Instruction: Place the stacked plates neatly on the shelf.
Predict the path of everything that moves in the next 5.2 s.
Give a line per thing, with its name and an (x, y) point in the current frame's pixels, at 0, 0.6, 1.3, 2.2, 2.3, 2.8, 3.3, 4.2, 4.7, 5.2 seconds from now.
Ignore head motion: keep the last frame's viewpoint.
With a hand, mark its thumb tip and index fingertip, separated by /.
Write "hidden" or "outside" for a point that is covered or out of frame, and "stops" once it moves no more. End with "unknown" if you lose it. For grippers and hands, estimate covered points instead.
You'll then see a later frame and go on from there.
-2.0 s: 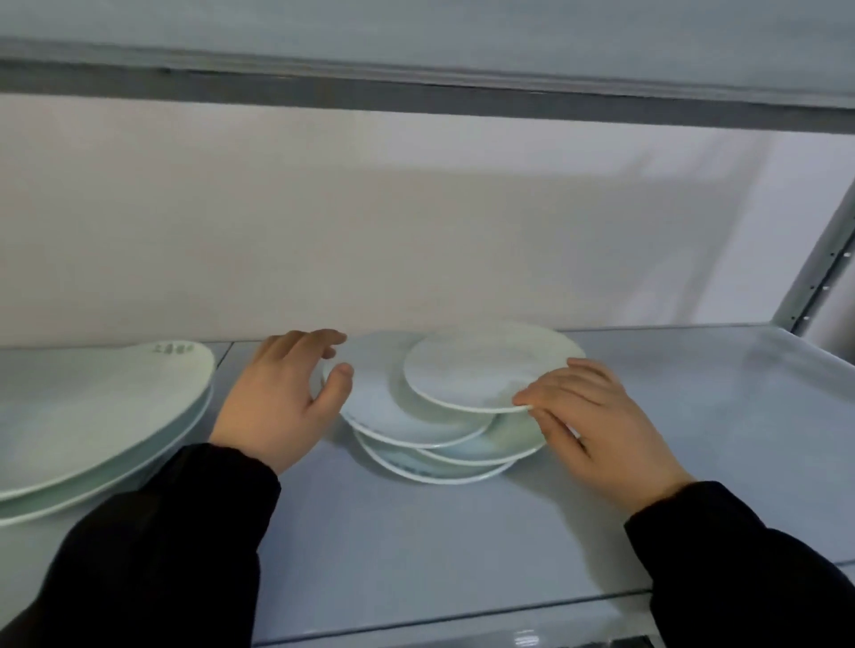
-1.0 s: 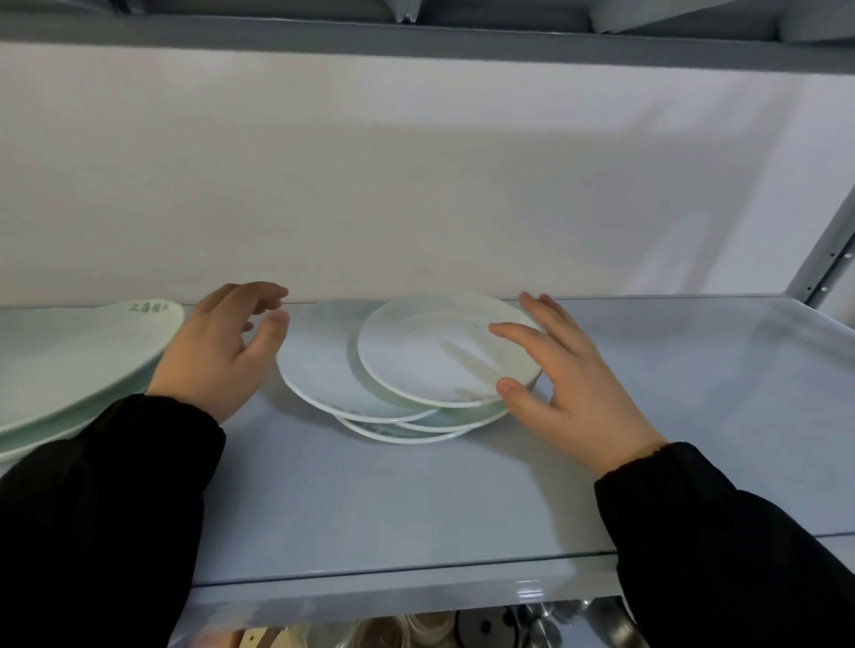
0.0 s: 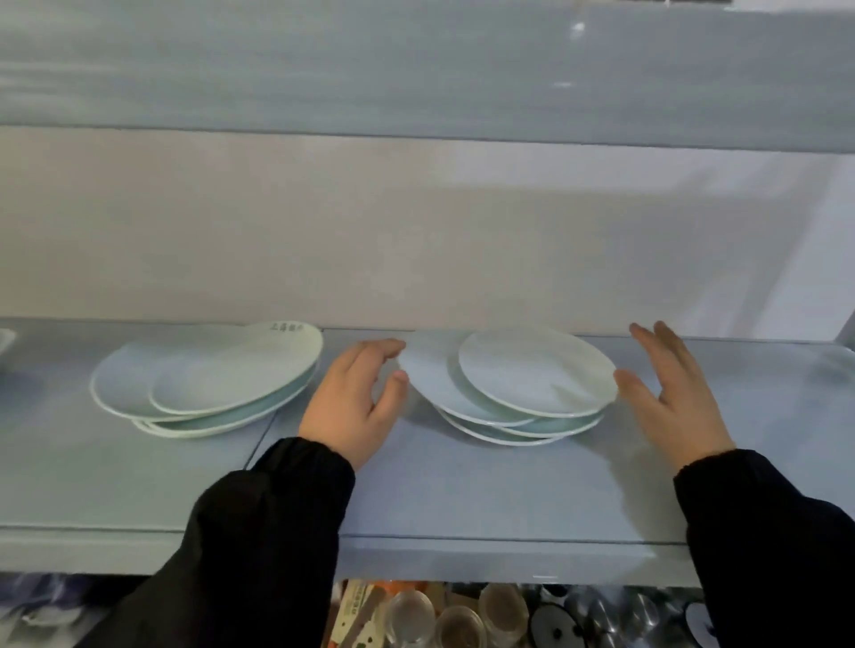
stack of small white plates with lettering: (211, 378) (211, 378) (225, 379) (211, 381) (210, 381) (217, 383) (214, 390) (220, 432) (199, 438) (204, 441)
left hand: (400, 373)/(402, 345) (34, 318)/(58, 282) (92, 354)/(123, 342) (121, 411)/(144, 365) (127, 423)/(145, 364) (137, 427)/(157, 365) (126, 427)/(157, 363) (110, 450)/(132, 406) (93, 472)/(164, 378) (95, 481)/(166, 393)
right hand: (619, 370)/(632, 324) (264, 372)/(289, 297) (277, 369)/(308, 333) (243, 399)/(272, 357) (238, 401)/(270, 351) (234, 421)/(273, 358) (228, 423)/(267, 359) (262, 480)/(279, 396) (218, 500)/(236, 398) (230, 506)/(257, 396)

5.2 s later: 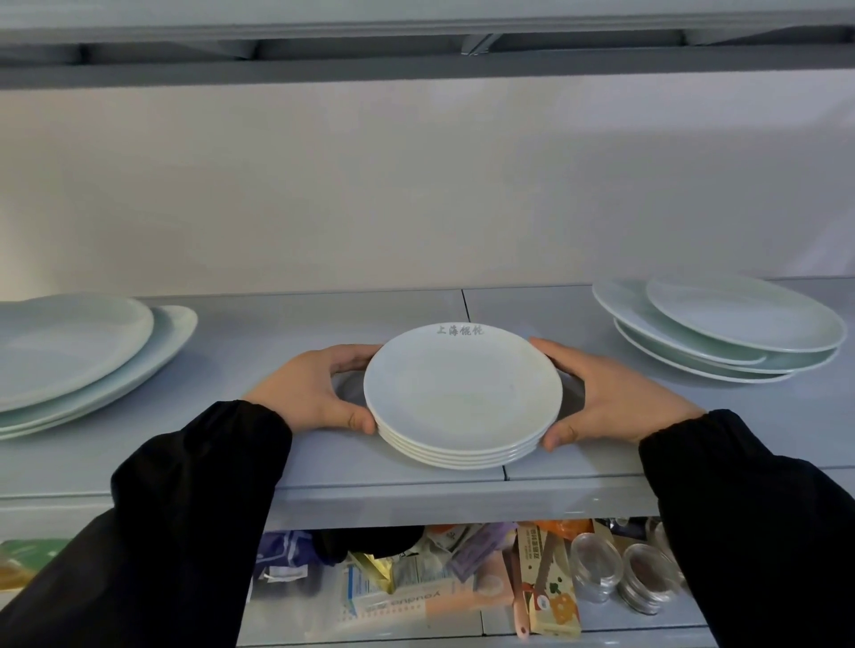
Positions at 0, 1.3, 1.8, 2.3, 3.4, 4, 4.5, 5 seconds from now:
small plain white plate: (745, 313) (745, 313) (745, 313) (719, 315) (643, 332) (618, 337) (598, 349) (565, 372)
stack of small plain white plates: (712, 342) (712, 342) (712, 342) (714, 342) (710, 350) (696, 354) (691, 372) (667, 403)
stack of small white plates with lettering: (462, 394) (495, 387) stops
left hand: (382, 436)/(396, 352) (561, 286)/(547, 217) (658, 296)/(611, 271) (631, 312)/(605, 285) (719, 364)/(686, 314) (723, 364)/(673, 310) (740, 392)/(663, 328) (729, 445)/(636, 353)
right hand: (535, 450)/(505, 347) (827, 335)/(833, 256) (852, 301)/(851, 264) (819, 307)/(796, 293) (808, 342)/(763, 305) (801, 368)/(761, 305) (838, 384)/(772, 321) (833, 440)/(763, 344)

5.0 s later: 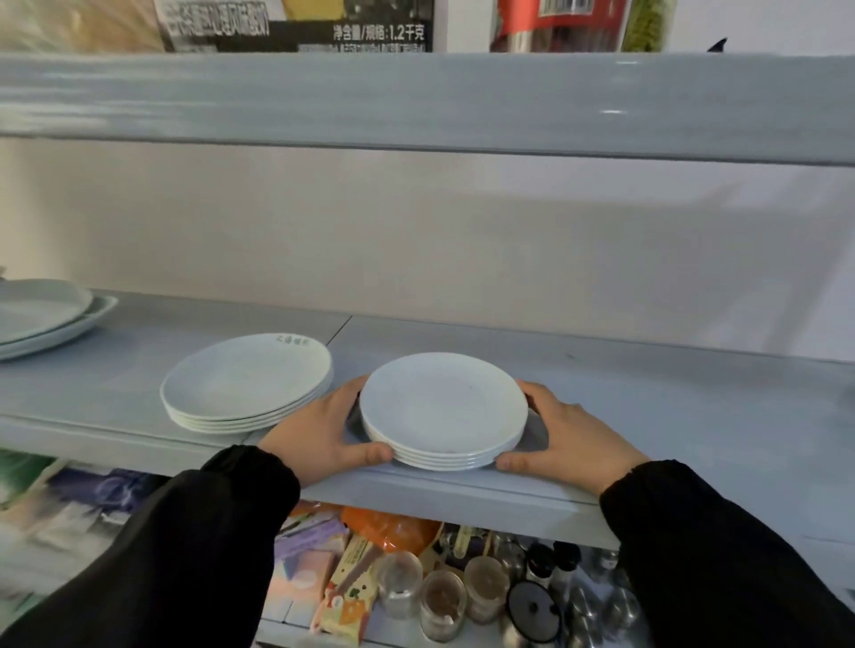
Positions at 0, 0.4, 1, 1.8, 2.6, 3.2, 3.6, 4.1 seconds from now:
small plain white plate: (444, 404) (446, 402) (445, 403) (442, 386) stops
stack of small plain white plates: (444, 428) (446, 426) (444, 428) (406, 406) stops
left hand: (398, 449)/(383, 372) (398, 447)/(384, 376) (398, 443)/(382, 374) (195, 357)/(212, 326) outside outside outside outside
right hand: (494, 463)/(504, 382) (494, 456)/(510, 384) (493, 450)/(503, 383) (303, 368)/(319, 323) outside outside outside (18, 306)/(81, 275)

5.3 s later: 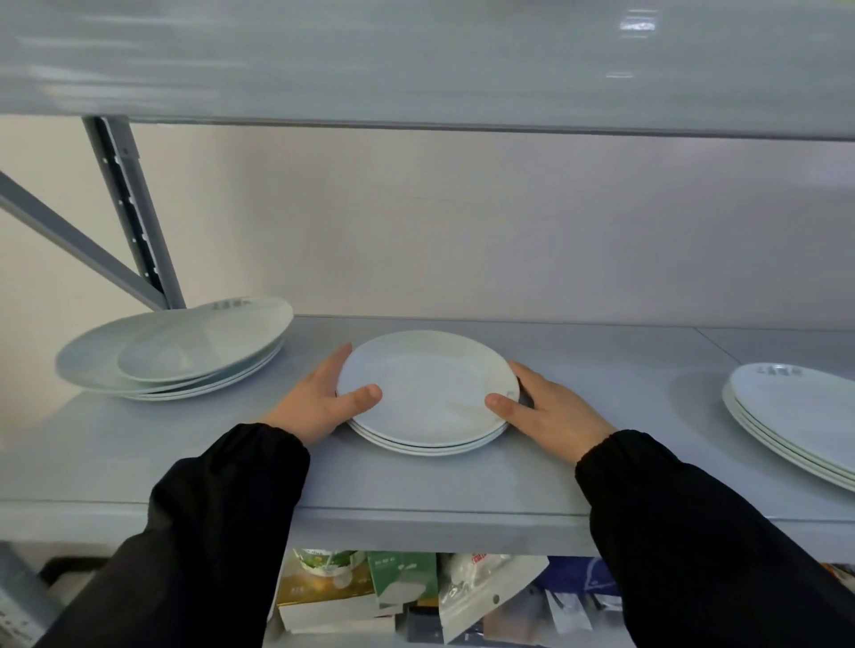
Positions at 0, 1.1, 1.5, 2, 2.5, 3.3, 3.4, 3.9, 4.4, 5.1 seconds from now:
stack of large white plates: (429, 393) (441, 405) (518, 418) (583, 420) (590, 421) (586, 422) (585, 421) (584, 412) stops
left hand: (378, 389)/(352, 344) (383, 459)/(381, 375) (465, 463)/(443, 370) (531, 467)/(493, 375) (532, 460)/(514, 374) (534, 451)/(514, 376) (529, 447)/(505, 376) (461, 429)/(427, 376) (233, 379)/(221, 339) (50, 373)/(29, 337)
right hand: (488, 393)/(490, 366) (496, 460)/(502, 370) (586, 482)/(586, 378) (656, 486)/(672, 378) (666, 473)/(659, 391) (663, 448)/(665, 397) (665, 447)/(671, 392) (642, 412)/(622, 373) (449, 391)/(444, 341) (244, 350)/(274, 309)

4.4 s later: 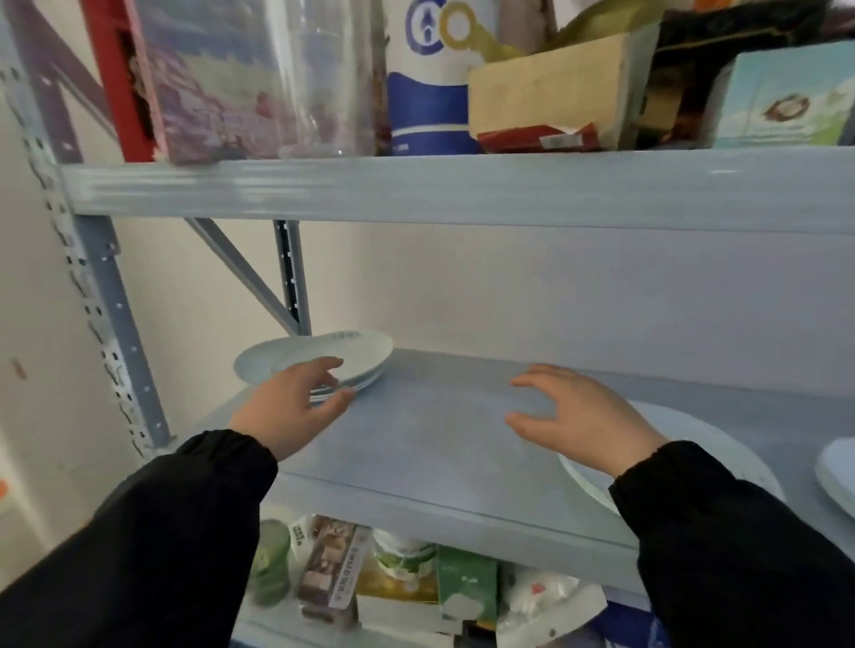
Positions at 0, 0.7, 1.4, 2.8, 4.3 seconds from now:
stack of small white plates with lettering: (317, 361) (317, 361) (311, 369) (334, 384) (412, 427)
left hand: (351, 386)/(344, 358) (235, 371)/(222, 346) (254, 363)/(251, 355) (297, 414)/(286, 365) (351, 448)/(357, 394)
right hand: (509, 415)/(509, 376) (355, 369)/(379, 341) (354, 365)/(361, 352) (345, 422)/(396, 361) (429, 475)/(478, 408)

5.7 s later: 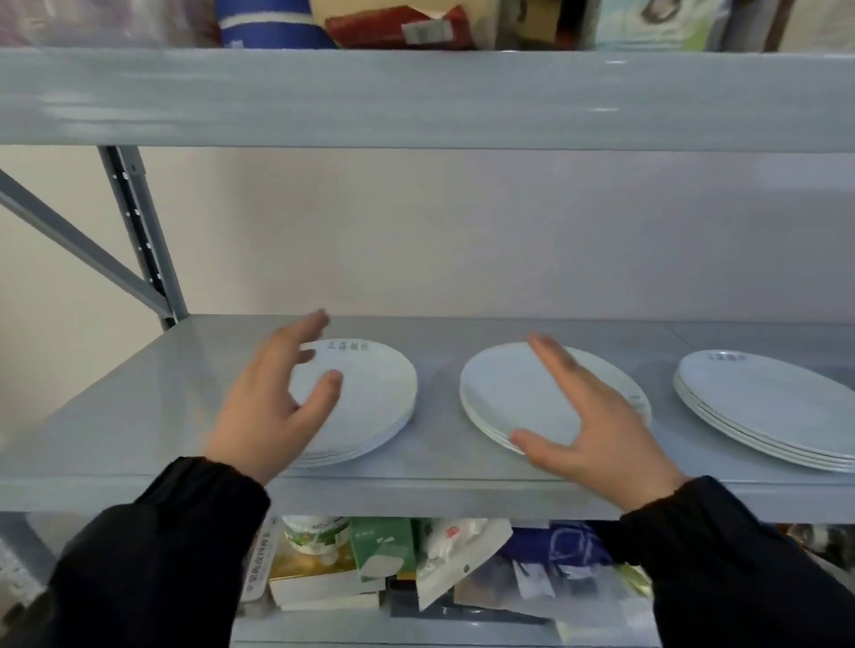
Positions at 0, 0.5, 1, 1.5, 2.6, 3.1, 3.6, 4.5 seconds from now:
stack of small white plates with lettering: (774, 408) (774, 408) (774, 408) (774, 408) (774, 408) (804, 411) (815, 414) outside
left hand: (336, 370)/(323, 313) (535, 454)/(481, 363) (534, 455)/(487, 384) (542, 461)/(486, 383) (763, 414)/(681, 341) (848, 449)/(796, 386) (818, 466)/(735, 387) outside
right hand: (515, 435)/(528, 335) (631, 454)/(633, 361) (638, 458)/(629, 375) (637, 432)/(629, 384) (817, 434)/(795, 369) outside outside/(851, 387) outside

